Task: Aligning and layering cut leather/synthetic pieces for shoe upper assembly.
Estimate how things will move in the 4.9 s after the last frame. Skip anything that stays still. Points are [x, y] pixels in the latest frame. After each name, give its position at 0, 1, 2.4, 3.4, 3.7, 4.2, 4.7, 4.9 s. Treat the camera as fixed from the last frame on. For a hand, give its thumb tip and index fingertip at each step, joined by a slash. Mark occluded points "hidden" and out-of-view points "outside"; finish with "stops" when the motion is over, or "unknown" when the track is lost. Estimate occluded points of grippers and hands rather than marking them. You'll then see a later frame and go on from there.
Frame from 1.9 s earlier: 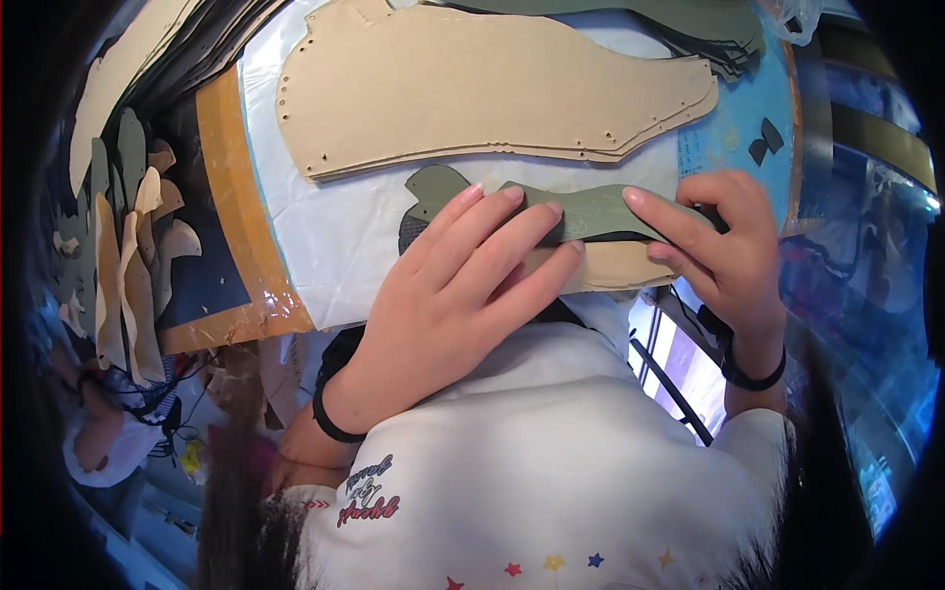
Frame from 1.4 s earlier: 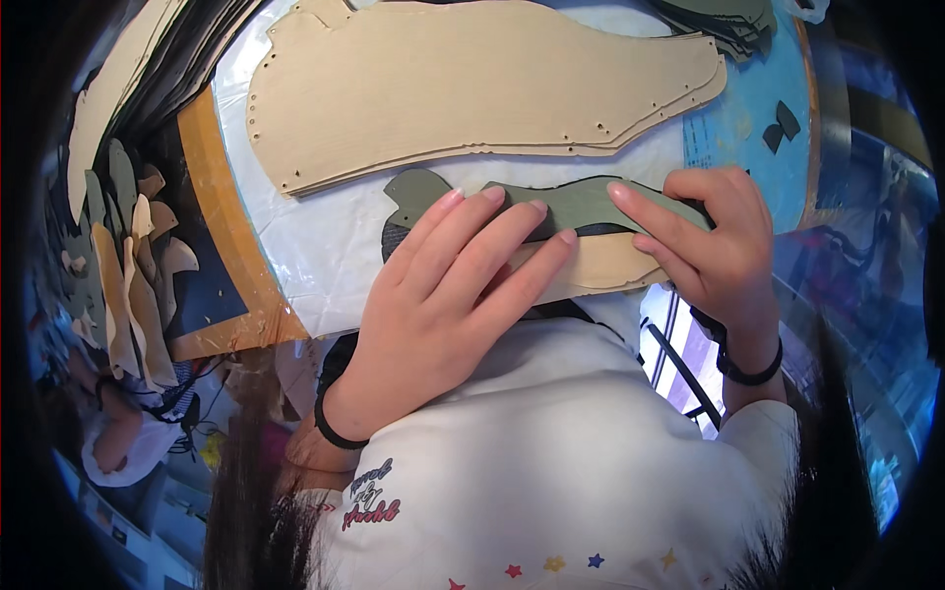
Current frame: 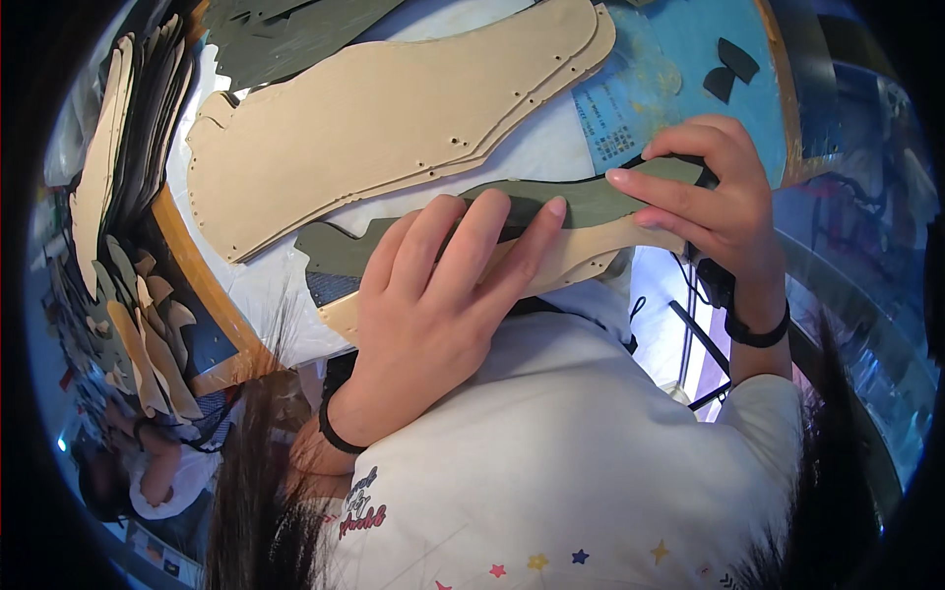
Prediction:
wavy green leather strip: [529, 192] [520, 192] [498, 194] [395, 326] [328, 349] [110, 306] stops
beige cutout with black mesh layer: [564, 248] [587, 236] [587, 236] [385, 367] [334, 398] [119, 346] stops
stack of beige cutouts: [421, 174] [421, 174] [421, 174] [421, 174] [421, 174] [381, 144] [401, 262] [411, 271]
beige cutout with black mesh layer: [399, 115] [399, 115] [399, 115] [399, 115] [399, 115] [360, 97] [392, 205] [404, 214]
left hand: [491, 267]/[548, 209] [514, 281]/[560, 224] [508, 288]/[559, 251] [313, 297]/[335, 270] [225, 329]/[294, 311] [106, 348]/[92, 367] [306, 251]/[236, 201] [311, 247]/[257, 207]
right hand: [637, 225]/[618, 174] [672, 147]/[682, 96] [657, 128]/[681, 89] [511, 255]/[524, 170] [433, 287]/[395, 191] [398, 156]/[374, 44] [444, 255]/[416, 134] [447, 268]/[423, 152]

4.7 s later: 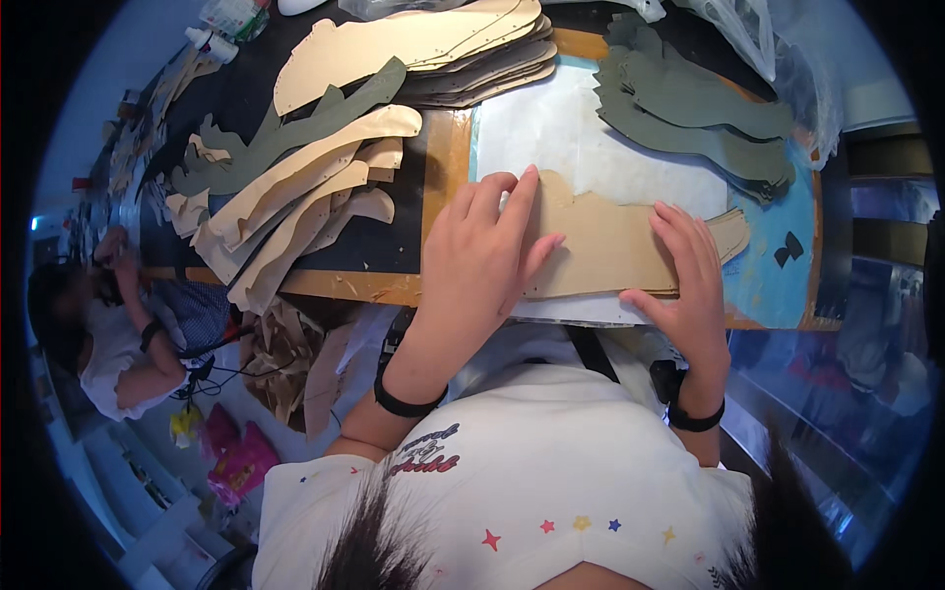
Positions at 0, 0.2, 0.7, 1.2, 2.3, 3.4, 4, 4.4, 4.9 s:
stack of beige cutouts: [614, 280] [614, 289] [649, 310] stops
beige cutout with black mesh layer: [608, 248] [607, 258] [603, 256] [589, 253] [589, 248] [593, 253] [589, 246] [588, 245] [605, 257]
left hand: [546, 239]/[535, 173] [540, 240]/[533, 188] [534, 223]/[528, 195] [532, 209]/[521, 197] [548, 262]/[557, 253] [582, 293]/[564, 258] [530, 279]/[547, 273] [564, 261]/[580, 234] [581, 261]/[594, 235]
right hand: [620, 295]/[652, 217] [617, 303]/[648, 228] [617, 303]/[645, 231] [604, 312]/[618, 237] [563, 271]/[583, 180] [600, 294]/[600, 285] [618, 258]/[628, 240] [613, 248]/[619, 229] [619, 288]/[617, 277]

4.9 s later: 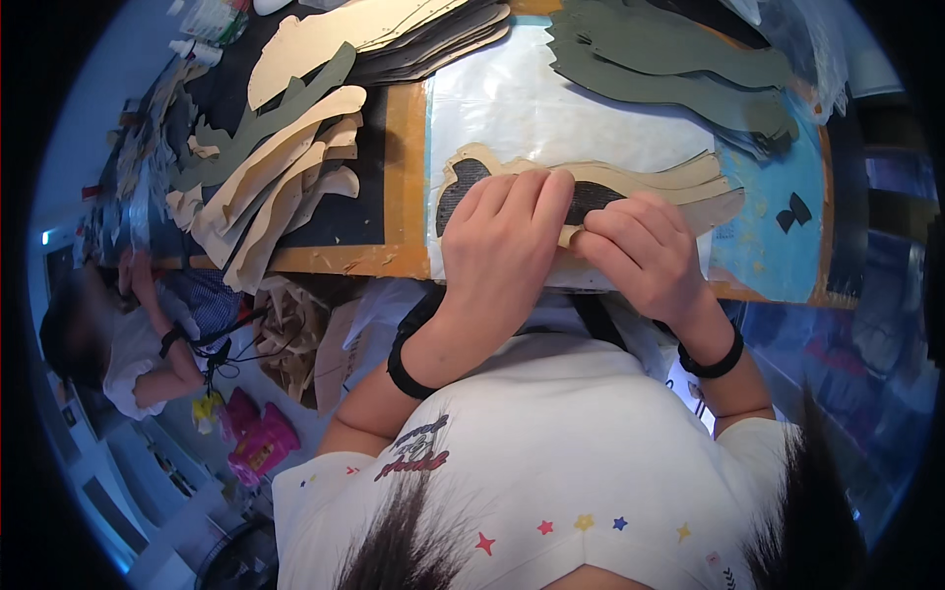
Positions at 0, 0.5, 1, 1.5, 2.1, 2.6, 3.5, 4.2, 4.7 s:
beige cutout with black mesh layer: [576, 218] [584, 214] [601, 234] [596, 220] [617, 214] [618, 207] [618, 231] [618, 198] [617, 190]
left hand: [549, 224]/[558, 195] [552, 221]/[545, 218] [546, 228]/[560, 221] [542, 230]/[558, 229] [575, 248]/[590, 204] [586, 245]/[602, 201] [573, 255]/[593, 221] [586, 235]/[605, 222] [552, 243]/[578, 225]
right hand: [590, 251]/[585, 238] [636, 229]/[638, 212] [618, 269]/[631, 261] [661, 249]/[676, 225] [674, 220]/[681, 215] [699, 236]/[709, 229] [693, 337]/[698, 339] [650, 259]/[645, 220] [664, 246]/[635, 210]

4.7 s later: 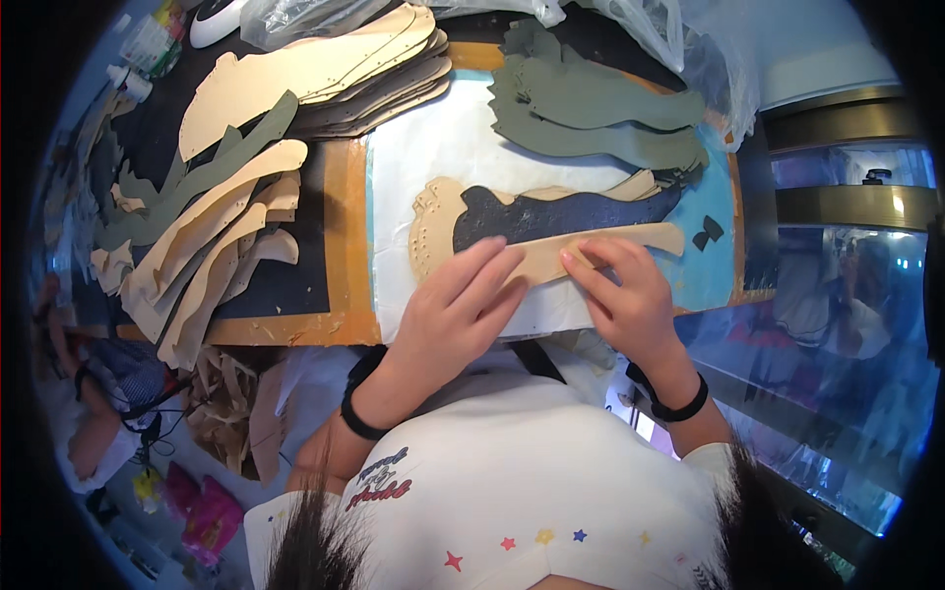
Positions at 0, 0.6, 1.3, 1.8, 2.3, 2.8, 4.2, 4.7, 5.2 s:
beige cutout with black mesh layer: [549, 239] [541, 243] [530, 257] [525, 259] [523, 260] [526, 266] [540, 258] [548, 286] [548, 286]
wavy green leather strip: hidden [605, 115] [564, 219] [556, 221] [554, 216] [554, 218] [552, 219] [529, 259] [535, 255]
left hand: [492, 295]/[518, 277] [490, 313]/[508, 281] [498, 312]/[511, 283] [500, 313]/[513, 283] [500, 313]/[513, 283] [489, 304]/[519, 287] [473, 309]/[523, 291] [494, 335]/[509, 318] [497, 314]/[532, 291]
right hand: [594, 283]/[567, 256] [586, 126]/[585, 90] [554, 242]/[531, 209] [541, 246]/[523, 212] [539, 244]/[518, 211] [537, 247]/[515, 215] [562, 243]/[564, 183] [569, 277]/[575, 243] [563, 275]/[570, 241]

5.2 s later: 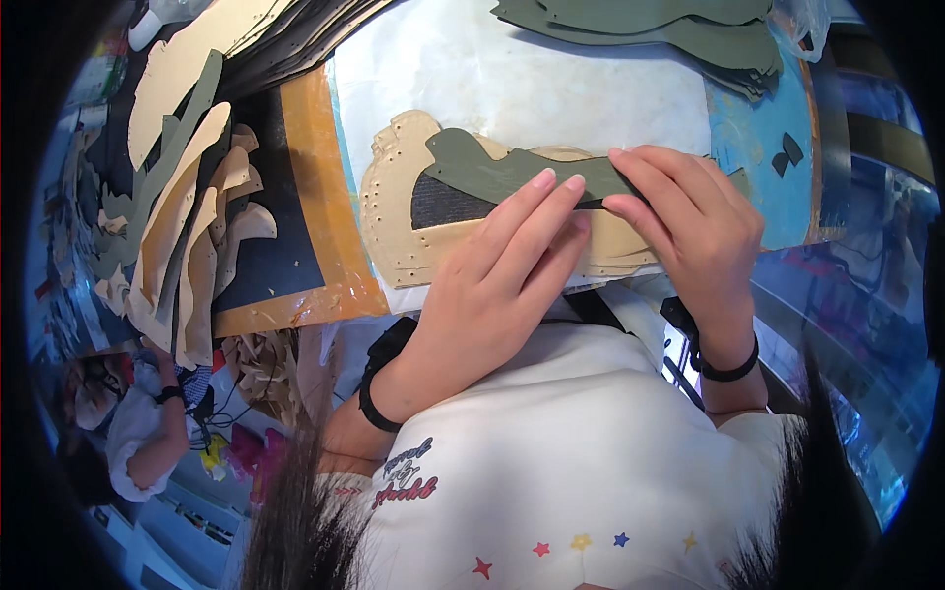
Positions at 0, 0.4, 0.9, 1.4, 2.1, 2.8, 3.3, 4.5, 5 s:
left hand: [532, 256]/[575, 226] [547, 266]/[572, 222] [551, 263]/[576, 221] [551, 252]/[563, 221] [573, 271]/[635, 224] [603, 266]/[650, 212] [624, 258]/[665, 204] [624, 257]/[671, 203] [594, 254]/[563, 168]
right hand: [614, 202]/[622, 159] [611, 198]/[617, 153] [612, 195]/[620, 152] [701, 205]/[735, 157] [696, 206]/[751, 159] [684, 193]/[732, 148] [722, 174]/[754, 137] [683, 161]/[709, 165] [609, 260]/[626, 145]

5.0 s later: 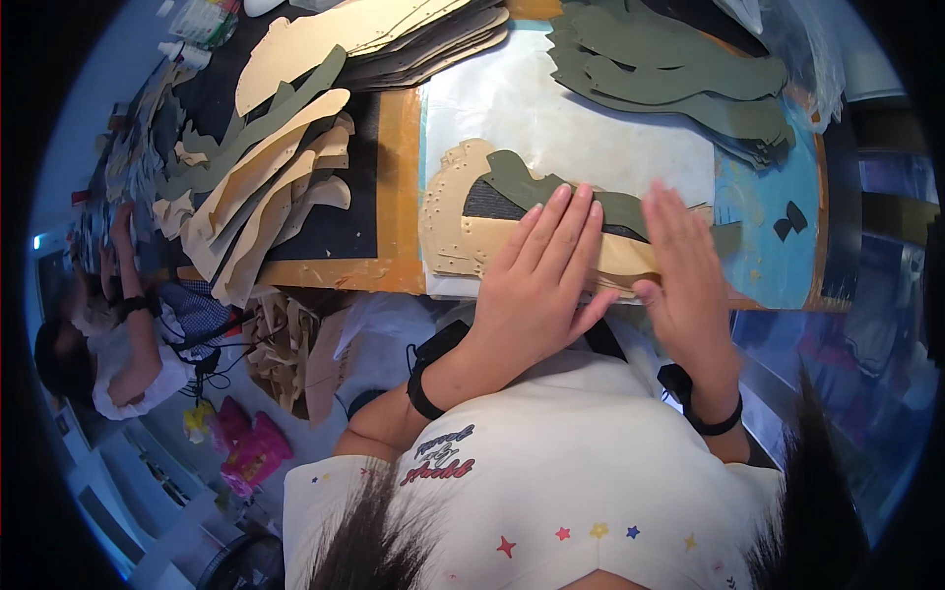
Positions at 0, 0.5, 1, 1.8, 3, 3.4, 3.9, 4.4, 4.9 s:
beige cutout with black mesh layer: [608, 248] [608, 248] [570, 274] [515, 248] [253, 151] stops
wavy green leather strip: [608, 208] [597, 207] [589, 232] [511, 212] [300, 49] stops
left hand: [605, 283]/[590, 205] [513, 203]/[496, 145] [486, 190]/[507, 174] [458, 273]/[427, 160] [506, 221]/[497, 154] [495, 201]/[499, 167] [491, 178]/[484, 161] [486, 185]/[486, 158] [496, 205]/[500, 180]
right hand: [617, 288]/[644, 196] [620, 285]/[648, 195] [642, 254]/[658, 194] [576, 224]/[583, 156] [591, 246]/[601, 172] [597, 246]/[603, 177] [585, 262]/[583, 176] [561, 263]/[570, 165] [565, 270]/[571, 169]

